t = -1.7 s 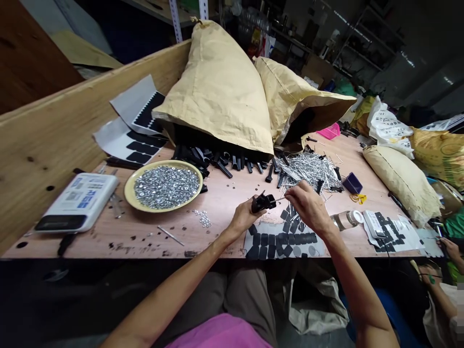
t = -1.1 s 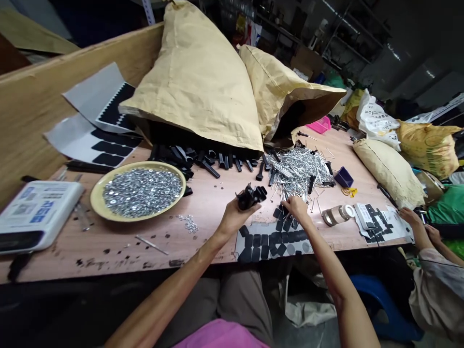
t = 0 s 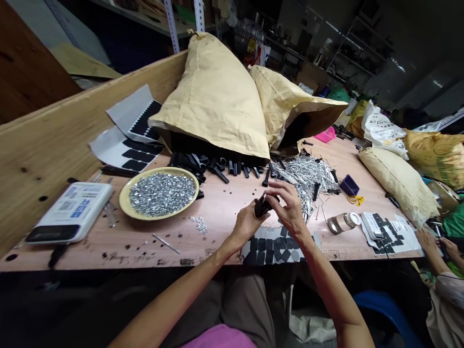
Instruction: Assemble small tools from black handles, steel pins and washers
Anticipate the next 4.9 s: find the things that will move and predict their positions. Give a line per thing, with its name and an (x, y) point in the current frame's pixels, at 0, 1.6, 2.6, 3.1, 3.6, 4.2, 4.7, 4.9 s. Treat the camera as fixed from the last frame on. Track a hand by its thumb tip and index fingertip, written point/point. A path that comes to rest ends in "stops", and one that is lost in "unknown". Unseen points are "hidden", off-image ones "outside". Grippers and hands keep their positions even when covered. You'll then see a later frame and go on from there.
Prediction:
bunch of black handles: (264, 205) (267, 191) (241, 188) (245, 189) hidden hidden hidden hidden
black handle with steel pin: hidden hidden hidden hidden (189, 272) (174, 280) (186, 278) (190, 275)
left hand: (267, 214)/(265, 207) (271, 190)/(263, 196) (248, 182)/(249, 191) (243, 199)/(240, 193) (206, 246)/(213, 252) (191, 250)/(201, 244) (207, 240)/(214, 233) (211, 237)/(220, 232)
right hand: (268, 193)/(265, 190) (259, 195)/(259, 194) (247, 190)/(250, 189) (257, 208)/(252, 214) (220, 219)/(217, 222) (215, 227)/(209, 229) (212, 224)/(220, 220) (214, 226)/(227, 220)

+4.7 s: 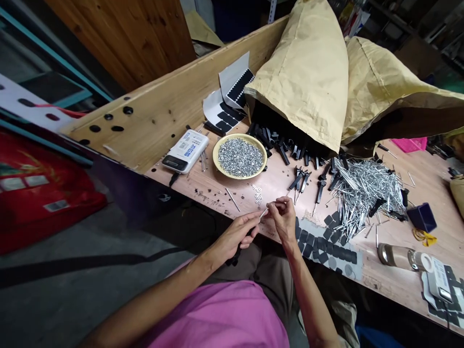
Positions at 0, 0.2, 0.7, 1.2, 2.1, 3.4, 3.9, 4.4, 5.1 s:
black handle with steel pin: (244, 240) (246, 240) (247, 239) (251, 240) (253, 234) (262, 231) (264, 231) stops
left hand: (266, 217)/(269, 212) (270, 216)/(273, 213) (273, 218)/(274, 209) (276, 224)/(280, 216) (277, 224)/(279, 217) (284, 224)/(284, 217) (288, 225)/(289, 217) (291, 225)/(291, 216) (293, 223)/(292, 215)
right hand: (271, 204)/(276, 202) (273, 207)/(283, 205) (276, 213)/(272, 210) (283, 216)/(278, 213) (284, 217)/(277, 215) (290, 217)/(283, 217) (294, 217)/(285, 216) (296, 215)/(291, 214) (297, 217)/(292, 215)

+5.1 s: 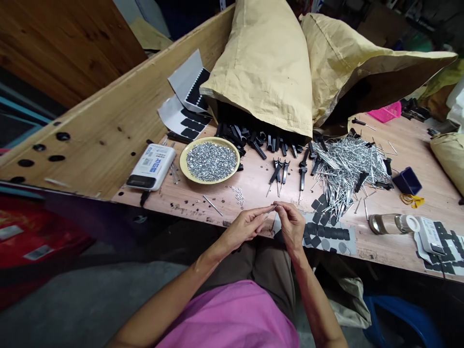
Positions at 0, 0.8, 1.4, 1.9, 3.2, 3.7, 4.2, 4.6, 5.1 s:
black handle with steel pin: (251, 228) (254, 229) (256, 233) (258, 233) (259, 231) (262, 228) (263, 226) (265, 222) (260, 198)
left hand: (272, 213)/(275, 206) (274, 219)/(279, 211) (277, 219)/(283, 212) (279, 223)/(284, 215) (281, 219)/(287, 213) (280, 220)/(286, 218) (281, 216)/(286, 214) (282, 214)/(286, 213) (264, 195)/(267, 199)
right hand: (277, 207)/(273, 206) (278, 210)/(275, 210) (282, 212)/(280, 210) (287, 214)/(282, 211) (288, 212)/(282, 210) (288, 213)/(286, 214) (286, 211)/(284, 206) (288, 205)/(282, 201) (282, 176)/(285, 182)

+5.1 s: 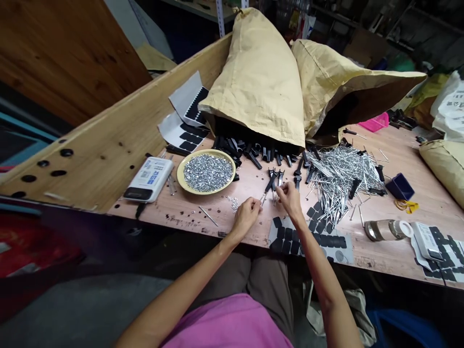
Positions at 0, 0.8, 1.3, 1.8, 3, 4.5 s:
black handle with steel pin: (254, 207) (249, 209) (244, 211) stops
black handle with steel pin: (270, 183) (247, 224) (211, 239) (214, 234) (229, 244) hidden
left hand: (258, 204)/(262, 207) (256, 207)/(254, 208) (227, 214)/(229, 212) (230, 216)/(227, 216) (255, 219)/(260, 211) unknown
right hand: (276, 185)/(279, 190) (251, 229)/(246, 226) (240, 197)/(235, 200) (238, 204)/(234, 205) (260, 216)/(254, 213) (264, 215)/(262, 213)

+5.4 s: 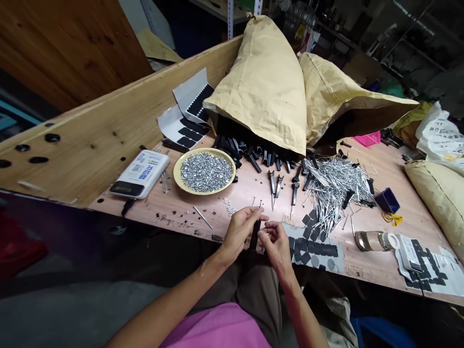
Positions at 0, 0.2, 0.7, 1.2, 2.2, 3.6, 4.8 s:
black handle with steel pin: (272, 183) (272, 183) (272, 184) (269, 231) (191, 256) (205, 241) (205, 240)
left hand: (265, 208)/(263, 213) (268, 207)/(267, 208) (245, 207)/(244, 194) (259, 243)/(274, 231) (223, 222)/(226, 218) (232, 216)/(235, 209) (236, 223)/(244, 219)
right hand: (260, 230)/(265, 227) (259, 228)/(265, 221) (271, 200)/(270, 202) (267, 225)/(267, 231) (240, 211)/(237, 212) (236, 207)/(232, 209) (240, 212)/(238, 216)

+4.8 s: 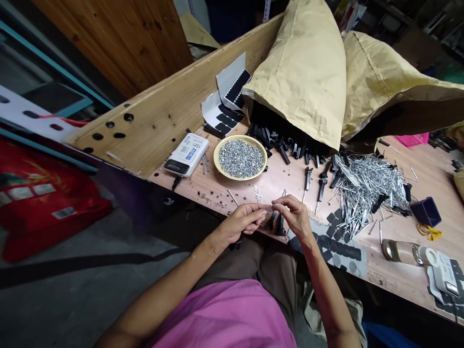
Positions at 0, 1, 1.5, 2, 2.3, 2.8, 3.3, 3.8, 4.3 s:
black handle with steel pin: (245, 225) (252, 222) (256, 219) (256, 218) (257, 218) (273, 210) (301, 221) (288, 220) (288, 220)
left hand: (270, 213)/(274, 210) (275, 213)/(277, 211) (277, 212)/(275, 212) (279, 210)/(276, 211) (280, 210)/(277, 211) (282, 206)/(279, 205) (282, 197)/(280, 192) (236, 208)/(245, 207) (245, 206)/(250, 206)
right hand: (274, 203)/(269, 207) (277, 206)/(274, 206) (279, 201)/(274, 203) (279, 200)/(276, 201) (281, 199)/(277, 199) (288, 200)/(288, 203) (297, 219)/(297, 222) (300, 197)/(298, 202) (305, 193)/(305, 196)

